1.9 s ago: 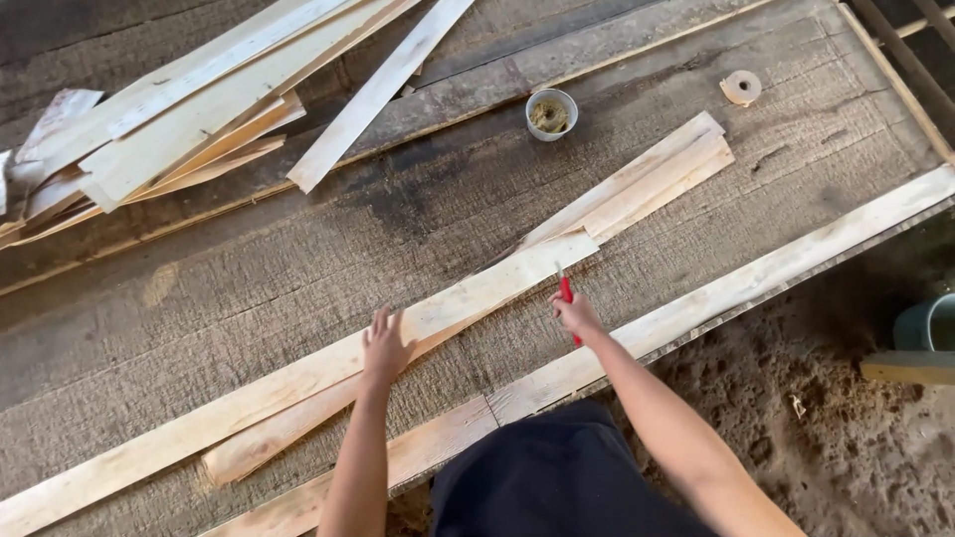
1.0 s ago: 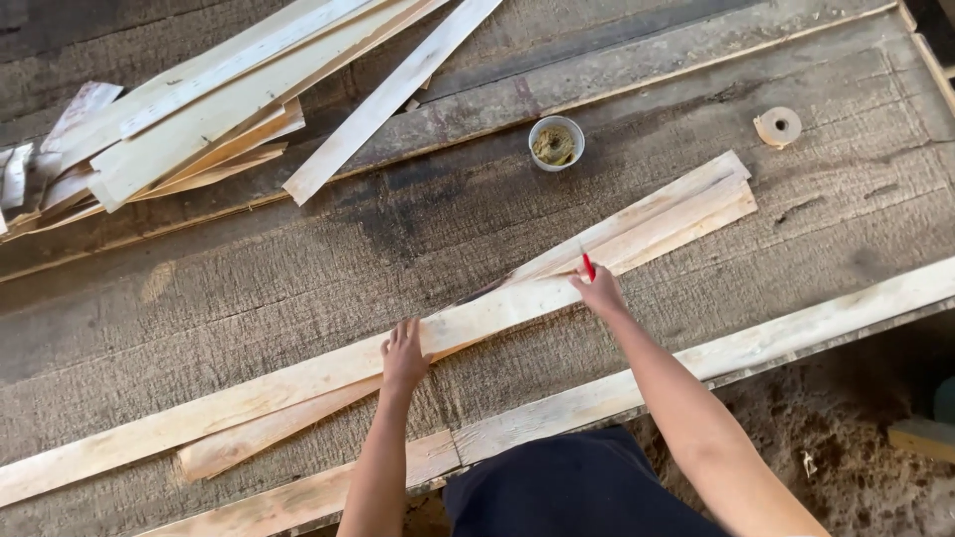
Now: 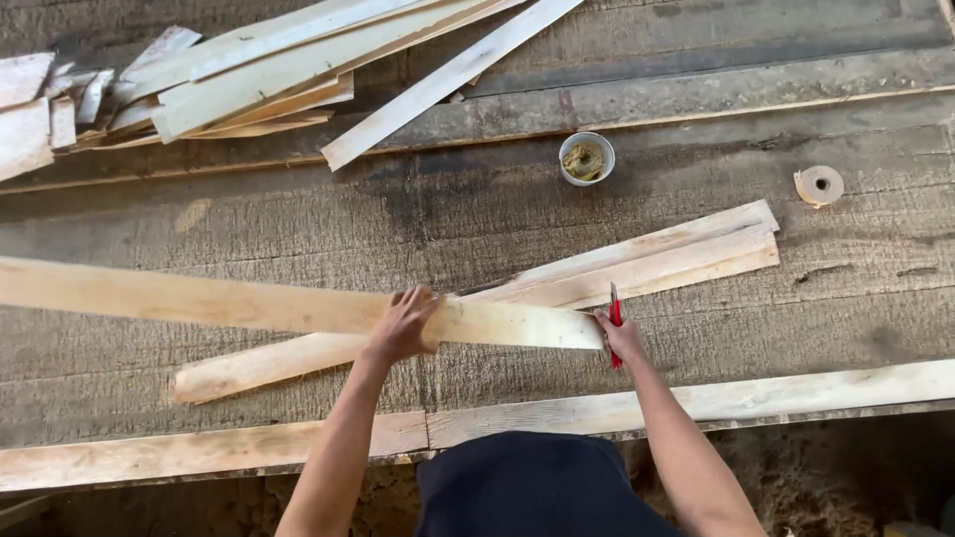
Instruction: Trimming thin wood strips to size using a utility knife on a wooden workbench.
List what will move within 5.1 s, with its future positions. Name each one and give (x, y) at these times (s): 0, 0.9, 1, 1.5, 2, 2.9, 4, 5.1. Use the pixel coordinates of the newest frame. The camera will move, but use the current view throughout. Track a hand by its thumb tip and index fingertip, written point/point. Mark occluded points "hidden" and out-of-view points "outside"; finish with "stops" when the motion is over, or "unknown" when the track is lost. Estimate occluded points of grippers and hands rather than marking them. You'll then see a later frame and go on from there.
red utility knife: (615, 319) (642, 305) (639, 304) (615, 330) (609, 336) (603, 330) (616, 343) (607, 333)
long pale wood strip with brown corner: (284, 307) (314, 311) (294, 279) stops
pinkish grained wood strip: (500, 297) (500, 297) (500, 297) (458, 308) (469, 321) (485, 333) (474, 359) (471, 366)
plain yellowish wood strip: hidden hidden hidden hidden (457, 332) (457, 332) (468, 314) (490, 320)
left hand: (433, 346)/(442, 305) (442, 320)/(439, 279) (431, 289)/(428, 265) (446, 335)/(444, 305) (458, 347)/(456, 304) (452, 356)/(456, 311) (437, 344)/(428, 310) (444, 354)/(445, 313)
right hand: (594, 313)/(602, 330) (635, 286)/(625, 298) (620, 298)/(619, 307) (596, 332)/(596, 336) (591, 332)/(588, 338) (605, 297)/(601, 304) (606, 326)/(607, 334) (585, 315)/(591, 327)

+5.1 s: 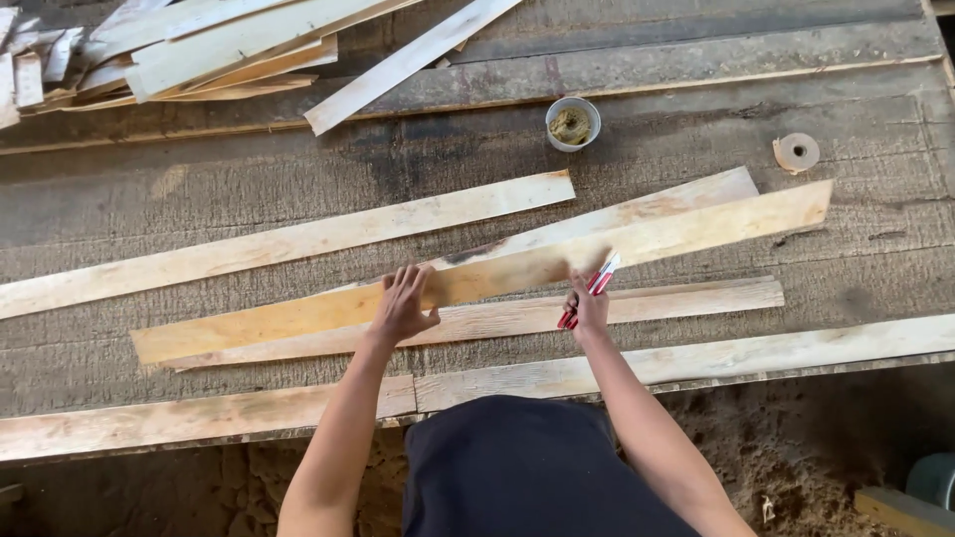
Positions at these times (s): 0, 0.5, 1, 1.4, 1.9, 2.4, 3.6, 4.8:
red utility knife: (592, 289) (587, 294) (576, 296) (568, 310) (544, 324) (544, 316) (602, 165) (487, 233)
plain yellowish wood strip: (477, 279) (462, 295) (453, 307) (450, 310) (433, 321) stops
left hand: (432, 314)/(433, 272) (433, 328)/(428, 285) (434, 345)/(417, 302) (423, 342)/(414, 299) (407, 322)/(399, 290) (365, 260)/(361, 230) (453, 278)/(440, 256) (422, 283)/(415, 268)
right hand: (572, 272)/(577, 284) (563, 276)/(572, 290) (553, 281)/(559, 298) (548, 294)/(552, 309) (521, 314)/(526, 324) (523, 308)/(529, 318) (582, 154)/(599, 157) (486, 249)/(475, 221)

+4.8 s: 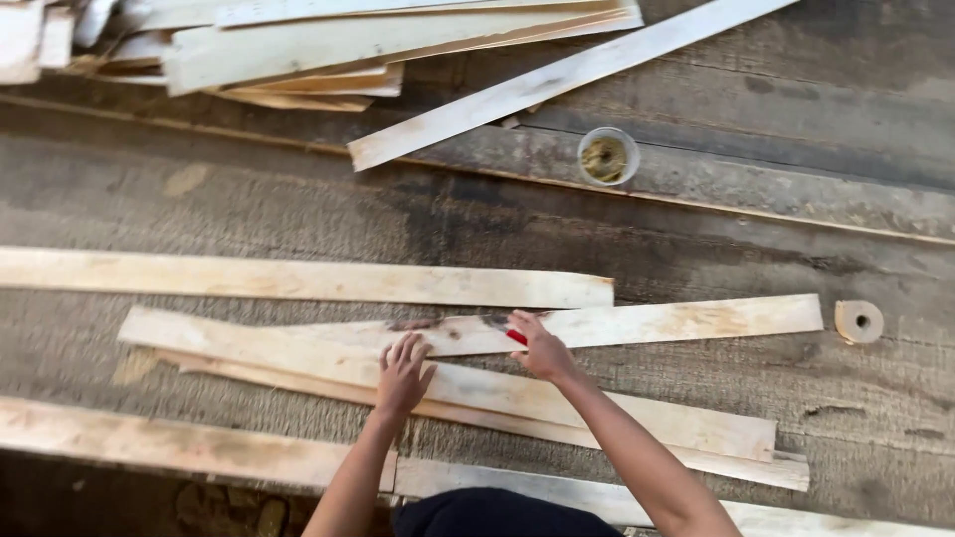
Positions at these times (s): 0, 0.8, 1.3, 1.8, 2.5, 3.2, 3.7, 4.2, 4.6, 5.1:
red utility knife: (516, 337) (515, 356) (549, 362) (565, 381) (816, 322) (809, 251) (677, 225) (621, 302) (633, 348) (617, 389)
long pale wood strip with brown corner: (291, 279) (291, 279) (291, 279) (291, 279) (291, 279) (291, 279) (291, 279) (334, 289) (306, 307) (290, 354)
wood strip with dark knots: (470, 334) (484, 347) (492, 326) (514, 361) (529, 361) stops
roll of brown paper tape: (859, 321) (859, 321) (859, 321) (859, 321) (859, 321) (823, 245) (719, 197) stops
left hand: (434, 367)/(430, 349) (397, 422)/(406, 387) (393, 426)/(395, 390) (446, 398)/(456, 386) (517, 374)/(519, 326) (512, 372)/(519, 318) (519, 371)/(522, 327) (525, 360)/(510, 332) (483, 337)/(472, 335) (465, 386)/(452, 384)
right hand: (511, 356)/(507, 320) (517, 380)/(518, 345) (535, 390)/(551, 344) (558, 404)/(562, 363) (800, 332)/(814, 327) (799, 264)/(816, 246) (667, 234)/(666, 233) (603, 310)/(611, 322) (613, 345)/(619, 356) (598, 390)/(600, 392)

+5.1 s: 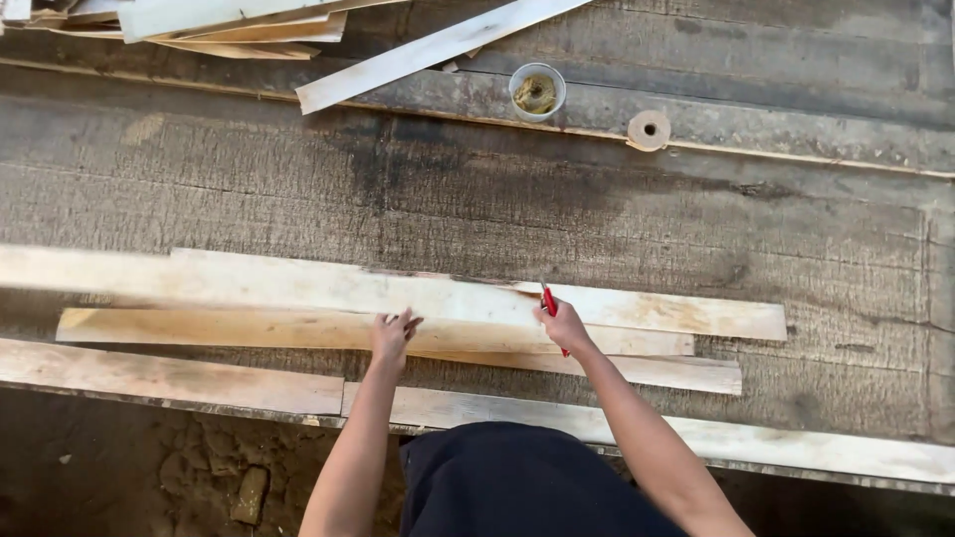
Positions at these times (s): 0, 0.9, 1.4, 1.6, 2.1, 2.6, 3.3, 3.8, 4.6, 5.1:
red utility knife: (552, 309) (578, 290) (583, 295) (585, 297) (584, 286) (553, 253) (651, 198) (670, 198) (666, 223) (664, 214)
long pale wood strip with brown corner: (239, 279) (268, 314) stops
wood strip with dark knots: (477, 289) (487, 286) (485, 277) (488, 280) (496, 269) (534, 259) (634, 213) (648, 199) (653, 188) (659, 173)
left hand: (408, 311)/(399, 313) (418, 335)/(415, 323) (421, 303)/(410, 264) (421, 307)/(423, 253) (459, 301)/(457, 256) (510, 284)/(512, 233) (384, 235)/(329, 234) (370, 209)/(349, 193) (386, 193)/(364, 173) (401, 169)/(386, 148)
right hand: (534, 311)/(538, 313) (580, 313)/(583, 280) (582, 312)/(584, 270) (582, 315)/(583, 272) (585, 299)/(584, 260) (563, 267)/(554, 233) (663, 231)/(651, 193) (654, 218)/(673, 187) (647, 202)/(663, 206) (642, 198)/(662, 200)

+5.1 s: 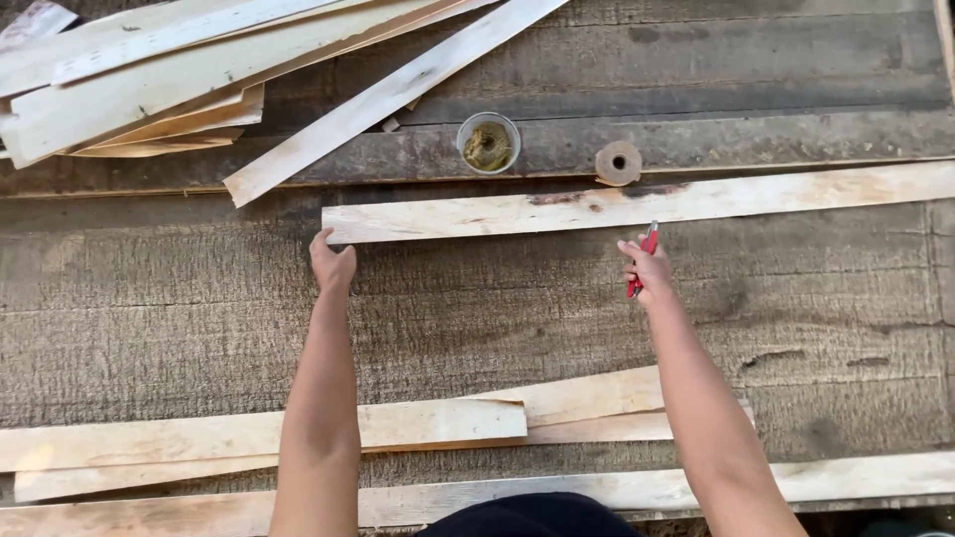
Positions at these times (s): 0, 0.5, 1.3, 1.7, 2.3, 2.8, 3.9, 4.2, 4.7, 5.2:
red utility knife: (645, 257) (634, 247) (562, 359) (551, 397) (555, 408) (558, 427) (707, 404) (687, 413) (664, 414) (729, 425)
long pale wood strip with brown corner: (239, 437) (239, 437) (239, 437) (215, 430) (197, 386) stops
plain yellowish wood strip: (373, 449) (373, 449) (373, 449) (373, 449) (358, 439) (365, 447) (337, 427) (355, 411) (390, 415) (370, 373)
left hand: (353, 249)/(333, 228) (356, 232)/(343, 210) (452, 406)/(442, 371) (429, 444)/(427, 396) (435, 445)/(432, 401) (428, 460)/(430, 415) (376, 435)/(387, 387) (405, 430)/(413, 371) (451, 429)/(460, 365) (387, 395)/(415, 348)
right hand: (618, 244)/(640, 238) (612, 231)/(630, 226) (540, 363)/(538, 352) (532, 428)/(537, 390) (555, 444)/(544, 397) (559, 464)/(550, 419) (680, 391)/(684, 390) (684, 387)/(674, 393) (697, 395)/(658, 387) (726, 423)/(705, 424)

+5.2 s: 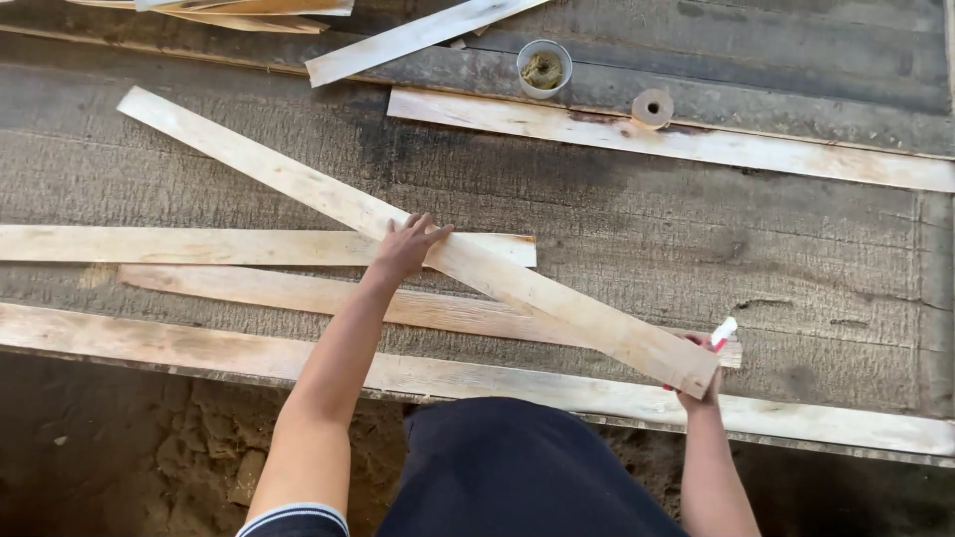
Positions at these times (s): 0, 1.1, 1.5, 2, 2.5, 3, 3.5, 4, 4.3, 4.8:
red utility knife: (719, 342) (491, 191) (403, 119) (410, 118) (416, 105) (408, 100) (409, 104) (420, 111) (408, 109) (395, 99)
plain yellowish wood strip: (410, 236) (155, 91) (79, 55) (109, 55) (125, 47) (123, 41) (135, 40) (166, 49) stops
left hand: (418, 267)/(450, 229) (278, 216)/(259, 182) (281, 228)/(267, 198) (277, 227)/(266, 198) (277, 227)/(266, 197) (278, 227)/(267, 197) (352, 139)/(363, 112) (382, 119)/(394, 97) stops
right hand: (717, 340)/(697, 340) (471, 180)/(476, 180) (383, 112)/(389, 113) (394, 122)/(401, 119) (404, 106)/(404, 103) (392, 96)/(396, 93) (396, 96)/(395, 95) (412, 99)/(412, 107) (399, 104)/(406, 118) (389, 94)/(398, 109)

